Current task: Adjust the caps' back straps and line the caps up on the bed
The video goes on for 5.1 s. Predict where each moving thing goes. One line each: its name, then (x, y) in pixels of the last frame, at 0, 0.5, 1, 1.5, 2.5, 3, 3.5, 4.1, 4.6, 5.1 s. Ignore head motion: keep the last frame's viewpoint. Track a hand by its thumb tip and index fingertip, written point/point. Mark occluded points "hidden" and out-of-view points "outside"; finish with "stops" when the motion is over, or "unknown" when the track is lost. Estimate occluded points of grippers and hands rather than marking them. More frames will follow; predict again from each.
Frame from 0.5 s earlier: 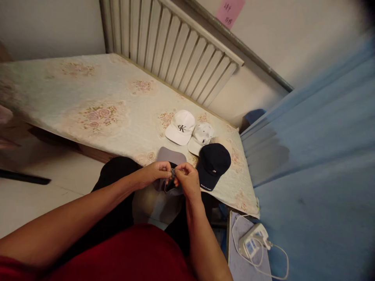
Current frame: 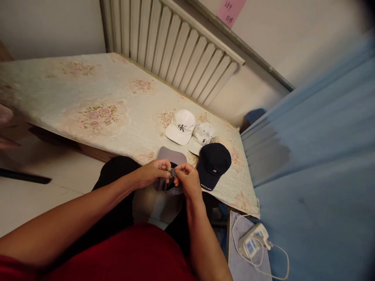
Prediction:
left hand: (172, 176)/(169, 172) (171, 176)/(169, 172) (172, 177)/(169, 173) (170, 175)/(168, 171) (175, 171)/(171, 167) (172, 172)/(170, 169) (171, 174)/(169, 172) (169, 182)/(169, 179) (173, 181)/(168, 183) (165, 185)/(158, 187)
right hand: (175, 170)/(176, 169) (175, 172)/(174, 172) (174, 173)/(174, 172) (172, 177)/(168, 171) (176, 176)/(172, 179) (176, 177)/(172, 175) (174, 175)/(175, 179) (177, 174)/(178, 179) (175, 178)/(175, 182) (173, 184)/(175, 189)

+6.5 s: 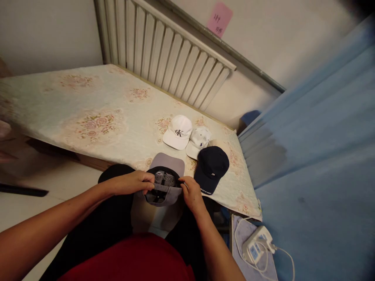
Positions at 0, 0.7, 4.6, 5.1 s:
gray baseball cap: (165, 180) (153, 182) (152, 197) (156, 198)
left hand: (154, 187)/(147, 192) (149, 161)/(142, 168) unknown
right hand: (183, 184)/(177, 180) (178, 179)/(173, 178) (177, 193)/(171, 184) (181, 191)/(176, 182)

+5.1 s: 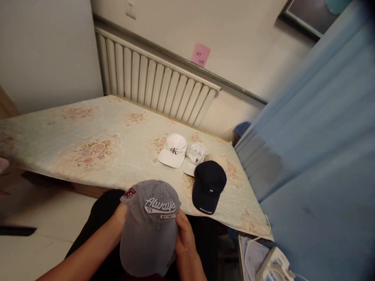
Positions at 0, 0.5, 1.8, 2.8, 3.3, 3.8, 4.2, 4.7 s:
gray baseball cap: (151, 224) (155, 219) (157, 220) (178, 182) (178, 174) stops
left hand: (148, 193)/(157, 188) (136, 193)/(142, 187) (142, 201)/(150, 192) (166, 166)/(171, 163) (175, 156)/(178, 153) (175, 155)/(177, 155) (162, 172)/(162, 172) (159, 189)/(162, 185)
right hand: (176, 214)/(172, 205) (179, 213)/(177, 203) (191, 204)/(187, 196) (200, 171)/(199, 168) (194, 159)/(196, 159) (194, 158)/(194, 154) (186, 189)/(183, 185) (185, 201)/(181, 200)

